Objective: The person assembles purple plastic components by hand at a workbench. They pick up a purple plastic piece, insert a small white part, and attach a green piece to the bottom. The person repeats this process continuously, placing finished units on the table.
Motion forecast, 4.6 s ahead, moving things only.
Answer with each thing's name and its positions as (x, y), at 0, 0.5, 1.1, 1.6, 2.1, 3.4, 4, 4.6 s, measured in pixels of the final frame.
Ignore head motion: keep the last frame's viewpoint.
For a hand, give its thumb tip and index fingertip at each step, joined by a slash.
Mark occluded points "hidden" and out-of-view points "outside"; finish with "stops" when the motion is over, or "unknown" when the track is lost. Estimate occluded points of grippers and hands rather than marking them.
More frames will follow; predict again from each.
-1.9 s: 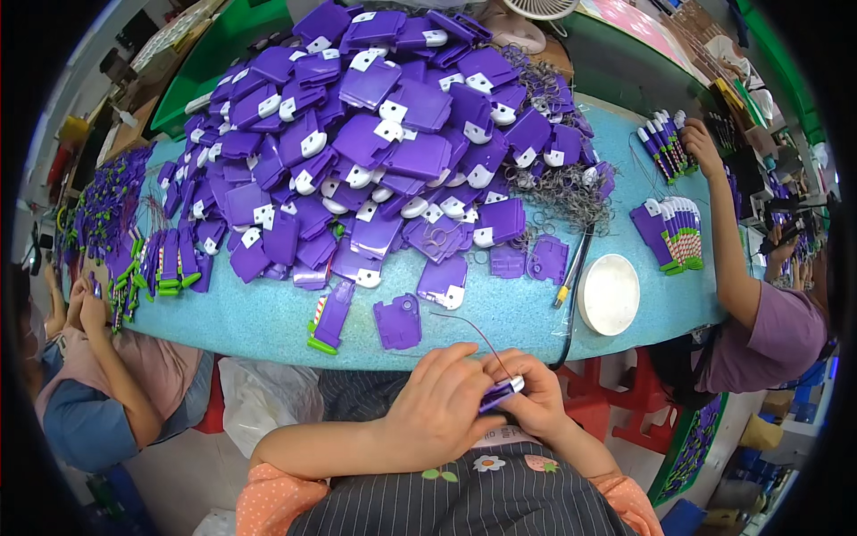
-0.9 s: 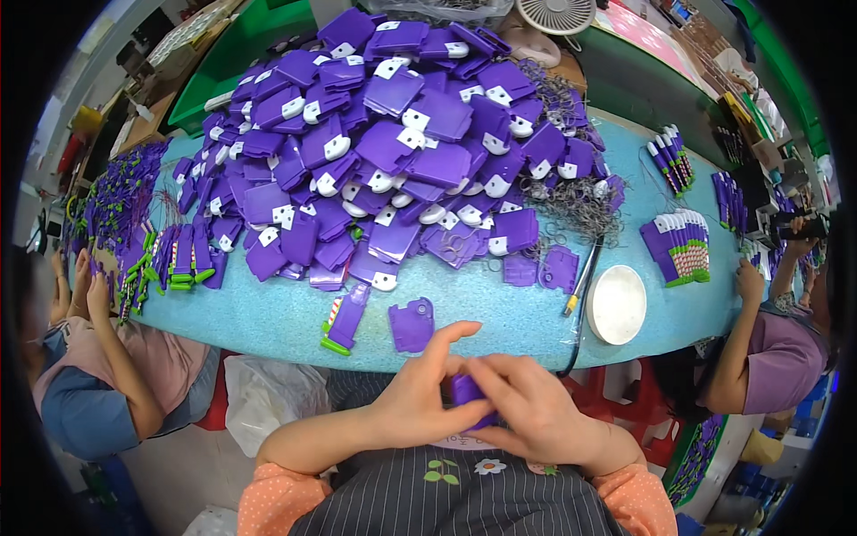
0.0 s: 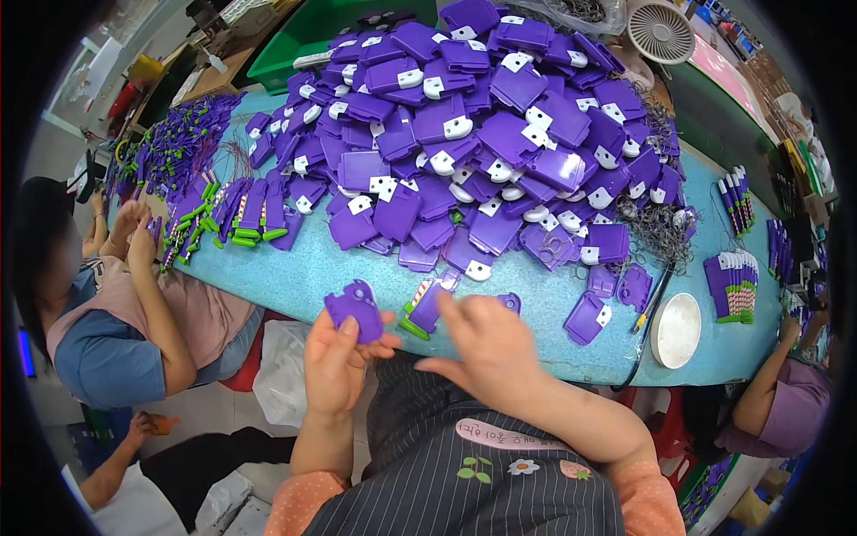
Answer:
purple casing base half: (354, 312) (472, 326) (516, 376) (518, 370) (522, 380) (492, 339) (535, 375) (538, 371)
purple striped insert with green end and wire: (427, 307) (503, 376) (502, 417) (518, 407) (516, 396) (510, 382) (545, 395) (538, 409)
small metal torsion spring: hidden hidden hidden hidden hidden hidden (567, 381) (694, 355)
left hand: (348, 318)/(361, 302) (460, 337)/(484, 317) (512, 381)/(527, 369) (516, 388)/(529, 362) (520, 394)/(527, 367) (495, 365)/(504, 334) (534, 391)/(547, 363) (536, 392)/(550, 362)
right hand: (432, 360)/(443, 301) (523, 413)/(514, 385) (572, 335)/(568, 311) (550, 367)/(560, 354) (545, 371)/(558, 362) (558, 295)/(571, 287) (577, 390)/(581, 383) (701, 367)/(699, 372)

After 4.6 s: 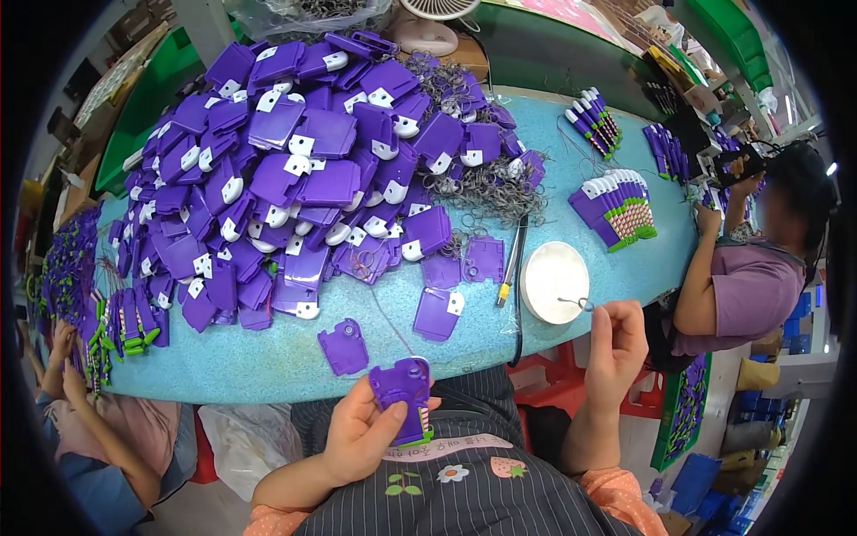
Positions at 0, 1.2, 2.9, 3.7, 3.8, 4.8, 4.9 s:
purple casing base half: (400, 385) (407, 406) (429, 403) (423, 394) (430, 393) (585, 215) (585, 215)
purple casing cover with white corner: (437, 314) (435, 307) (428, 413) (424, 403) (432, 401) (583, 216) (583, 216)
purple striped insert with green end and wire: (412, 422) (409, 454) (437, 434) hidden hidden hidden hidden
purple casing cover with white corner: (307, 259) (307, 259) (307, 259) (307, 259) (307, 259) (417, 386) (412, 390)
small metal torsion spring: (584, 304) (415, 394) hidden hidden hidden hidden hidden
left hand: (404, 405)/(412, 371) (405, 433)/(415, 396) (425, 421)/(427, 397) (423, 413)/(408, 383) (422, 411)/(405, 377) (413, 421)/(409, 366) (406, 427)/(403, 369)
right hand: (598, 313)/(598, 319) (441, 332)/(459, 289) (435, 419)/(440, 391) (439, 410)/(441, 391) (445, 407)/(447, 386) (423, 415)/(417, 344) (418, 415)/(412, 348)

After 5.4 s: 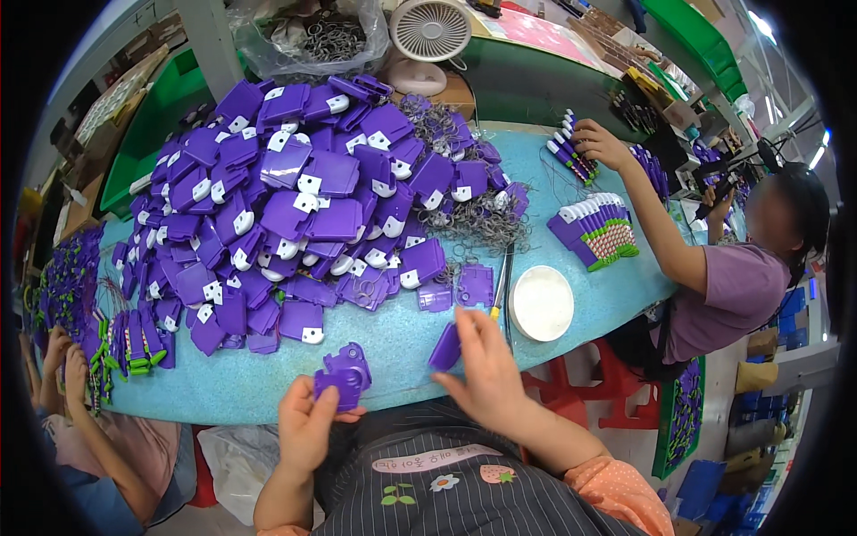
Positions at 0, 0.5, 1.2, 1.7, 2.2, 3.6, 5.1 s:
purple casing base half: (339, 385) (305, 378) (135, 309) (207, 331) (220, 314) (382, 400) (408, 430)
purple casing cover with white corner: (446, 347) (463, 319) stops
bunch of purple striped inserts with green ends: (137, 342) (137, 342) (170, 330) (223, 357) (263, 347) (237, 355) (237, 355)
purple striped insert with green end and wire: hidden hidden hidden hidden (335, 326) (394, 438) (434, 463)
left hand: (339, 390)/(346, 381) (274, 380)/(279, 372) (127, 303)/(133, 316) (199, 333)/(203, 345) (210, 315)/(206, 321) (382, 415)/(390, 388) (420, 448)/(415, 422)
right hand: (439, 377)/(455, 313) (400, 406)/(392, 382) (316, 445)/(297, 425) (284, 384)/(245, 355) (369, 358)/(347, 338) (417, 393)/(413, 384) (429, 436)/(415, 422)

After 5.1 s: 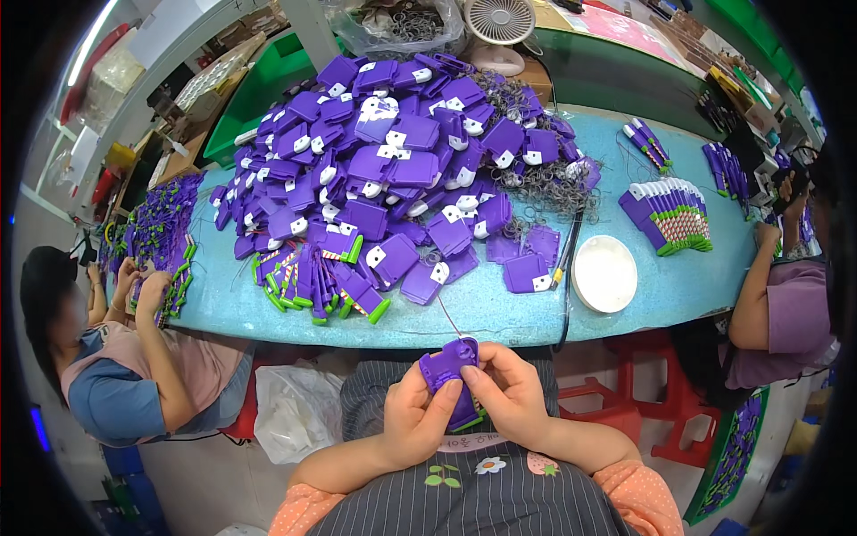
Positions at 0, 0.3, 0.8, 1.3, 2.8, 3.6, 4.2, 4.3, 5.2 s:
purple casing base half: (449, 364) (448, 382) (440, 386) (464, 374) (511, 400) (463, 398) (477, 381) (486, 379) (474, 369)
purple casing cover with white corner: (526, 273) (526, 273) (526, 273) (526, 273) (526, 273) (526, 274) (535, 331) (526, 367) (481, 369)
purple striped insert with green end and wire: (465, 406) (470, 420) (459, 425) (476, 418) (506, 442) (470, 439) (479, 423) (484, 423) (466, 405)
small metal torsion spring: hidden hidden hidden (526, 219) (532, 398) (475, 389) (489, 364) (498, 361) hidden
left hand: (456, 385)/(459, 359) (455, 400)/(465, 369) (449, 405)/(456, 376) (467, 395)/(477, 368) (503, 427)/(519, 393) (462, 418)/(476, 386) (477, 407)/(489, 369) (482, 407)/(494, 367) (471, 379)/(479, 364)
right hand: (467, 376)/(458, 359) (512, 329)/(511, 306) (558, 212)/(558, 211) (538, 206)/(544, 211) (545, 399)/(547, 390) (528, 290)/(556, 282) (538, 332)/(546, 314) (536, 361)/(536, 339) (493, 360)/(498, 346)

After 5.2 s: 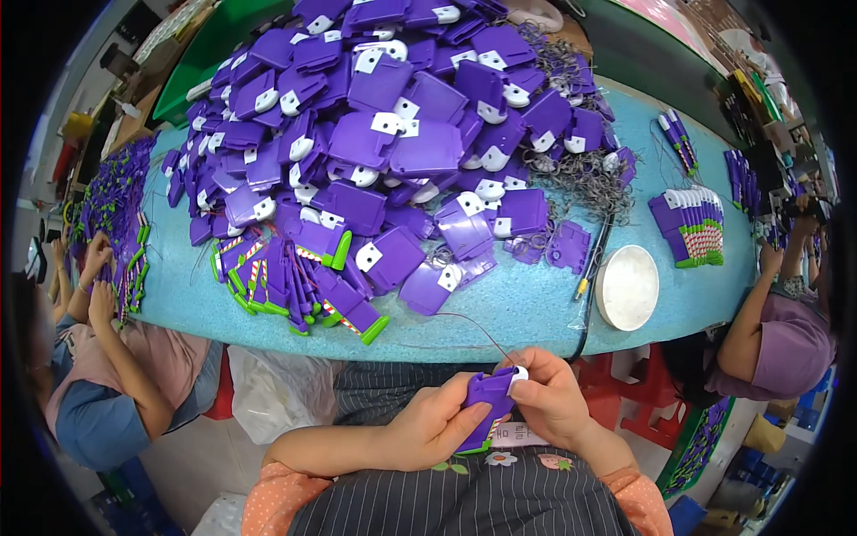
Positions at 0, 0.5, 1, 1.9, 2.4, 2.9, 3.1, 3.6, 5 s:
purple casing base half: (485, 390) (490, 387) (469, 360) (678, 219) (663, 225) stops
purple casing cover with white corner: (494, 394) (490, 396) (472, 369) (674, 219) (660, 225) stops
purple striped insert with green end and wire: (479, 435) (493, 409) (505, 384) hidden hidden hidden hidden hidden hidden
purple casing base half: hidden hidden hidden hidden (496, 365) (421, 381) (368, 383) (386, 332) (444, 370)
purple casing cover with white corner: (465, 228) (465, 228) (465, 228) (477, 228) (503, 361) (498, 323) (509, 300) stops
purple striped insert with green end and wire: (352, 308) (352, 308) (352, 308) (352, 308) (352, 308) (352, 308) (352, 308) (431, 367) (447, 409)
left hand: (486, 410)/(492, 389) (491, 404)/(503, 379) (471, 372)/(470, 357) (468, 264)/(468, 212) (482, 380)/(508, 324) (407, 389)/(415, 371) (358, 385)/(374, 374) (384, 353)/(398, 322) (446, 391)/(453, 361)
right hand: (510, 387)/(514, 368) (502, 405)/(515, 383) (486, 401)/(496, 391) (686, 225)/(693, 215) (505, 388)/(515, 305) (483, 364)/(496, 293) (413, 342)/(379, 290) (465, 387)/(468, 373) (477, 366)/(485, 359)

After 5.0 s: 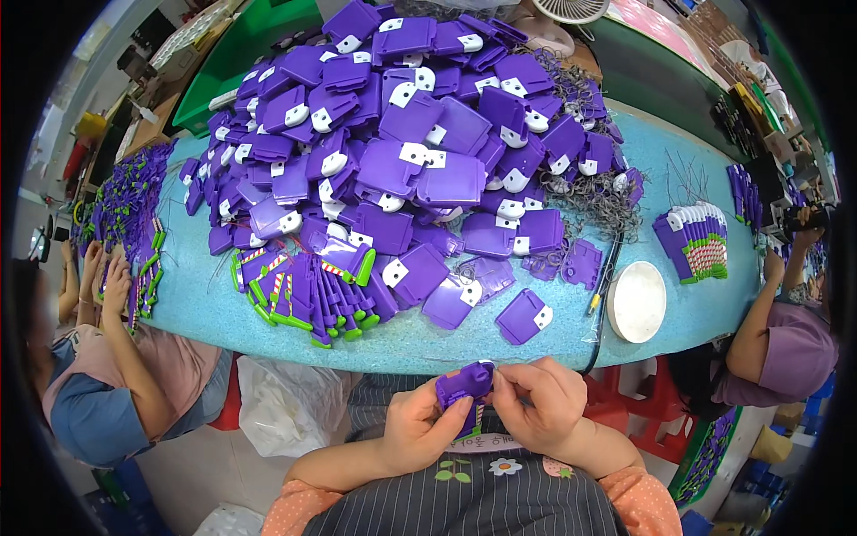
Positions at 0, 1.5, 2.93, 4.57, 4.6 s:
purple casing base half: (465, 383) (452, 356) (499, 331) (526, 395) (527, 399)
purple striped insert with green end and wire: (470, 419) (473, 393) (521, 363) (514, 419) (514, 421)
small metal torsion spring: hidden hidden (549, 333) (547, 391) (547, 397)
left hand: (467, 403)/(473, 375) (457, 380)/(468, 347) (504, 348)/(509, 318) (509, 417)/(528, 391) (509, 421)/(529, 394)
right hand: (497, 378)/(505, 370) (568, 290)/(580, 287) (559, 343)/(563, 340) (559, 388)/(567, 376) (559, 395)/(567, 381)

